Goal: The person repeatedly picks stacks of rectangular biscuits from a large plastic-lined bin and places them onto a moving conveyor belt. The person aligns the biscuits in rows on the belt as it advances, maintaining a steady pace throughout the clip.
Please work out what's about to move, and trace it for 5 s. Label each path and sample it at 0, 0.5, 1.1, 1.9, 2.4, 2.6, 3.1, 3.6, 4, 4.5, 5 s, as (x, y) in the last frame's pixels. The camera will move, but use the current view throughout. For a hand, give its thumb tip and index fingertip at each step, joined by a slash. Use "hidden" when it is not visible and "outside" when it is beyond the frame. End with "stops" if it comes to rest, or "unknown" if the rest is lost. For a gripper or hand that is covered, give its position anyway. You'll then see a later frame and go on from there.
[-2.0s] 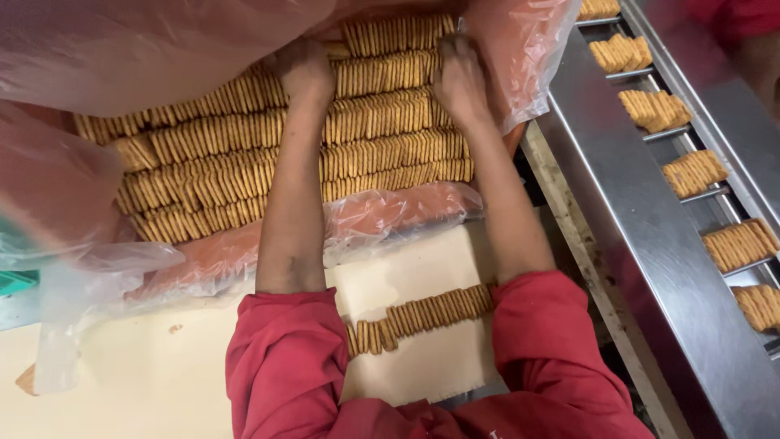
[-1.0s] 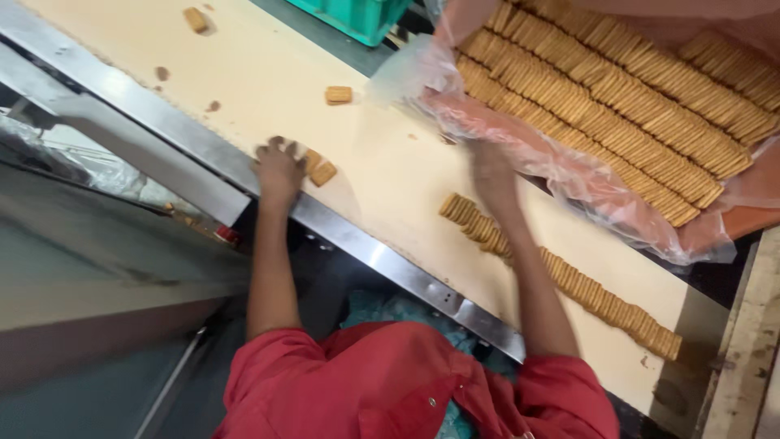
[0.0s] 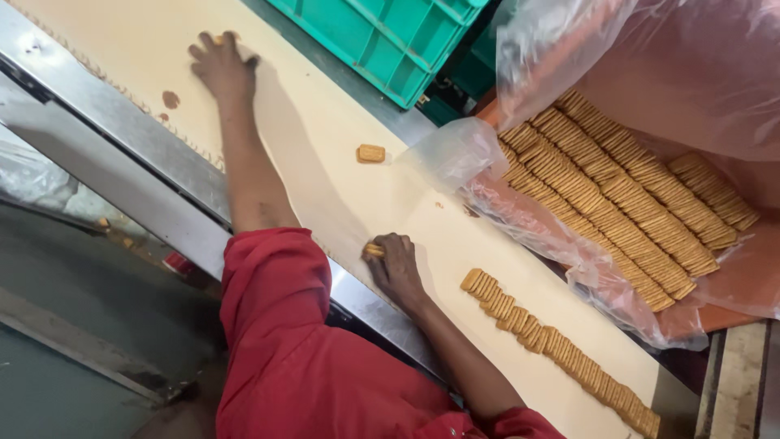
small biscuit stack: (219, 41) (364, 126) (439, 263) hidden hidden hidden hidden hidden hidden hidden hidden
small biscuit stack: (370, 154) (379, 145) (442, 263) hidden hidden hidden hidden hidden hidden hidden hidden
small biscuit stack: (373, 250) (378, 245) (446, 262) hidden hidden hidden hidden hidden hidden hidden hidden
short row of biscuits: (502, 307) (502, 307) (502, 307) (491, 292) (619, 225) (649, 132) hidden hidden hidden hidden hidden
long row of biscuits: (591, 376) (591, 376) (591, 376) (591, 376) (591, 376) (591, 376) (591, 376) (582, 372) (566, 359) (574, 373) (560, 373)
left hand: (252, 62)/(230, 39) (387, 148)/(374, 126) (434, 265)/(436, 242) (451, 285)/(474, 258) (565, 219)/(596, 193) (596, 130)/(635, 99) (582, 216)/(605, 193) (529, 347)/(562, 331) (559, 370)/(560, 342) (563, 367)/(568, 350) (542, 380)/(558, 354)
right hand: (365, 257)/(372, 243) (374, 248)/(379, 229) (447, 270)/(461, 242) (485, 322)/(511, 285) (597, 246)/(645, 226) (621, 161)/(671, 135) (663, 296)/(685, 271) (599, 414)/(622, 389) (551, 371)/(573, 352) (563, 393)/(588, 373) (548, 391)/(578, 372)

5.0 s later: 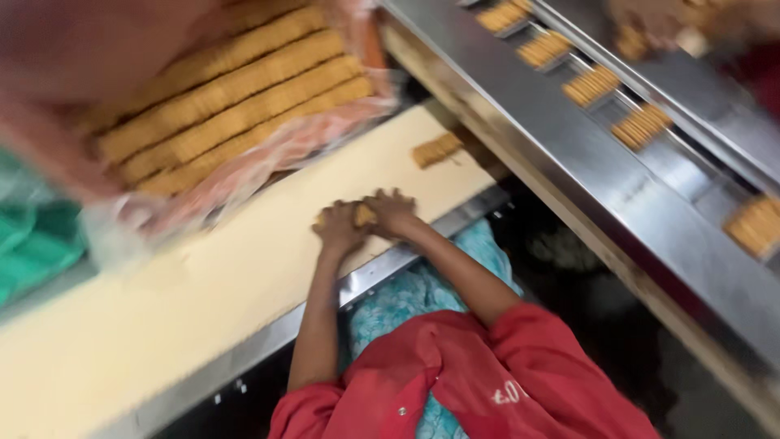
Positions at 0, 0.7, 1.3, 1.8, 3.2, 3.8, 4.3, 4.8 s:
long row of biscuits: (362, 215) (379, 226) (379, 227) (377, 223) (410, 168) (647, 149) hidden hidden
stack of biscuits: hidden hidden hidden hidden hidden (394, 159) (437, 130) (419, 164)
left hand: (367, 230)/(354, 206) (196, 192)/(187, 168) (152, 158)/(146, 142) (325, 168)/(314, 148) (422, 167)/(410, 153) (419, 167)/(406, 149) (441, 148)/(421, 109) (402, 151)/(394, 118)
right hand: (367, 233)/(365, 200) (371, 245)/(366, 214) (366, 245)/(363, 215) (375, 242)/(366, 214) (432, 198)/(403, 152) (635, 152)/(641, 137) (444, 132)/(437, 87) (415, 176)/(410, 157)

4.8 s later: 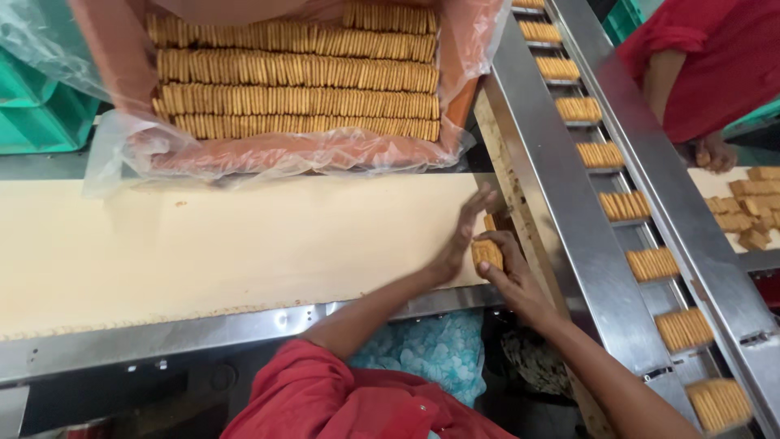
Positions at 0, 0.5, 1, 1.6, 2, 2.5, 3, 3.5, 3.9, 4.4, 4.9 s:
stack of biscuits: (487, 254) (474, 274) (478, 270) (471, 277) (467, 294) (467, 298) (486, 281) (546, 285) (511, 304) (500, 304) (648, 259)
stack of biscuits: hidden hidden hidden (387, 234) (415, 250) (419, 254) (415, 250) stops
left hand: (472, 230)/(477, 195) (384, 31)/(386, 7) (384, 18)/(385, 4) (412, 265)/(416, 245) (421, 256)/(420, 237) (424, 266)/(417, 244) (418, 265)/(418, 239) (415, 264)/(415, 241) (415, 267)/(419, 242) (411, 261)/(413, 240) (419, 264)/(417, 240)
right hand: (481, 264)/(479, 241) (473, 286)/(458, 268) (473, 282)/(459, 256) (450, 312)/(444, 291) (444, 357)/(440, 343) (445, 358)/(439, 346) (458, 342)/(449, 327) (508, 329)/(507, 320) (479, 362)/(476, 351) (472, 365)/(468, 351) (630, 267)/(639, 242)

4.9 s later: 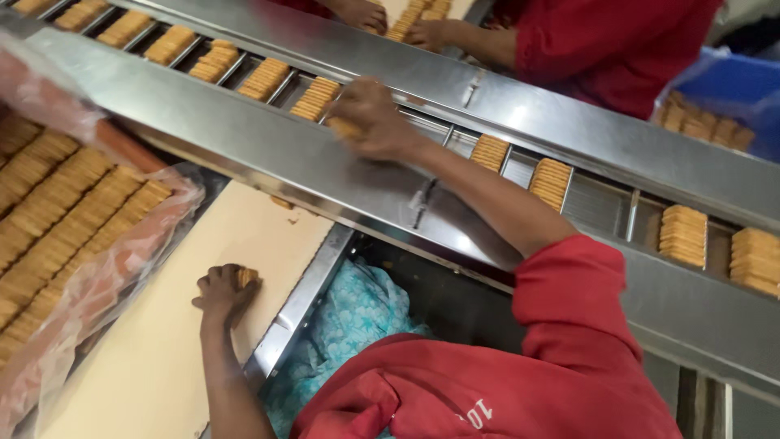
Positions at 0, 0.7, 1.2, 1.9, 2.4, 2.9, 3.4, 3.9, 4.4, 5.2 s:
stack of biscuits: (244, 278) (231, 243) (214, 248) (212, 236) (220, 230) (225, 238) (392, 139) hidden hidden hidden
stack of biscuits: hidden hidden hidden hidden hidden (62, 211) (206, 289) (236, 261) (345, 162) (306, 111)
left hand: (259, 285)/(240, 269) (242, 250)/(214, 229) (116, 179)/(96, 160) (13, 116)/(21, 123) (8, 112)/(9, 125) (108, 188)/(87, 187) (241, 290)/(222, 274) (248, 264)/(225, 240) (305, 174)/(295, 116) (71, 311)/(54, 304)
right hand: (341, 144)/(328, 121) (234, 235)/(210, 201) (215, 262)/(200, 242) (222, 248)/(195, 240) (230, 247)/(204, 238) (236, 261)/(204, 247) (377, 163)/(376, 134) (365, 150)/(359, 136) (339, 175)/(328, 140) (292, 112)/(278, 94)

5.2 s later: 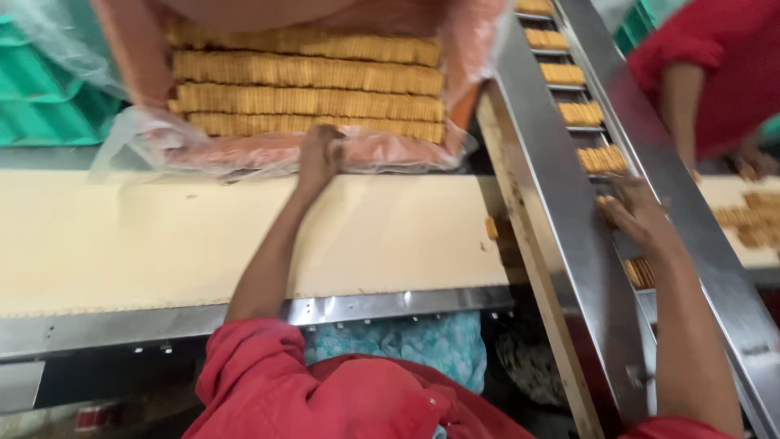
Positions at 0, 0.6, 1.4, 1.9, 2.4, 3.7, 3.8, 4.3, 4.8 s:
stack of biscuits: hidden (197, 64) (243, 127) (589, 279) (630, 267) hidden hidden hidden hidden
stack of biscuits: hidden hidden hidden hidden hidden (487, 237) (521, 237) (649, 257) hidden
left hand: (340, 148)/(339, 136) (231, 71)/(221, 52) (311, 99)/(289, 87) (591, 274)/(596, 214) (516, 266)/(531, 252) (477, 241)/(482, 195) (521, 243)/(523, 184) (567, 288)/(577, 245) (357, 91)/(357, 71)
right hand: (604, 200)/(605, 177) (457, 219)/(440, 200) (471, 216)/(472, 174) (578, 287)/(586, 250) (616, 260)/(619, 252) (499, 243)/(502, 193) (523, 247)/(523, 201) (627, 264)/(646, 247) (521, 253)/(516, 241)

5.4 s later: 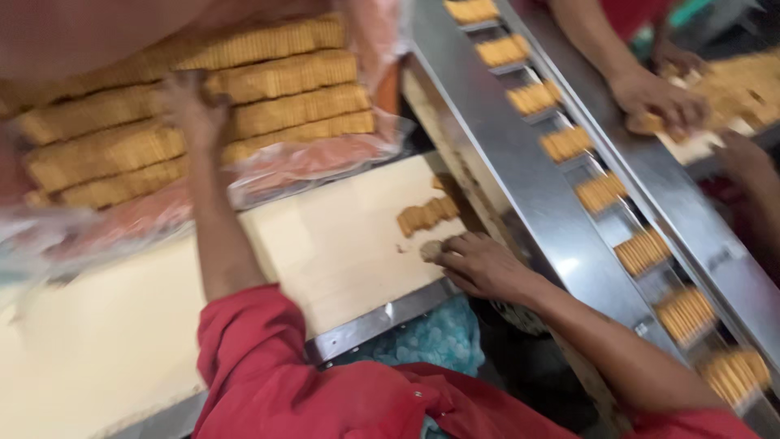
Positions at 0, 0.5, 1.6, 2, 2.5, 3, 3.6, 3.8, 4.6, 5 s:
stack of biscuits: (195, 93) (332, 273) (444, 284) (590, 197) hidden hidden hidden hidden hidden hidden
stack of biscuits: hidden hidden hidden hidden (410, 224) (401, 212) (360, 241) (379, 234) hidden hidden
stack of biscuits: (425, 216) (425, 216) (425, 216) (425, 216) (425, 216) (369, 225) (324, 244) (328, 244) (377, 218) (544, 219)
left hand: (223, 97)/(203, 73) (348, 288)/(348, 265) (425, 279)/(410, 229) (499, 259)/(500, 205) (340, 262)/(324, 239) (390, 237)/(375, 212) (351, 247)/(341, 227) (352, 250)/(338, 232) (378, 222)/(366, 198) (524, 203)/(514, 147)
right hand: (445, 273)/(435, 259) (455, 280)/(442, 266) (439, 302)/(424, 253) (555, 205)/(559, 178) (528, 152)/(525, 135) (421, 230)/(421, 202) (357, 260)/(354, 226) (375, 254)/(363, 223) (529, 196)/(527, 164) (517, 226)/(522, 188)

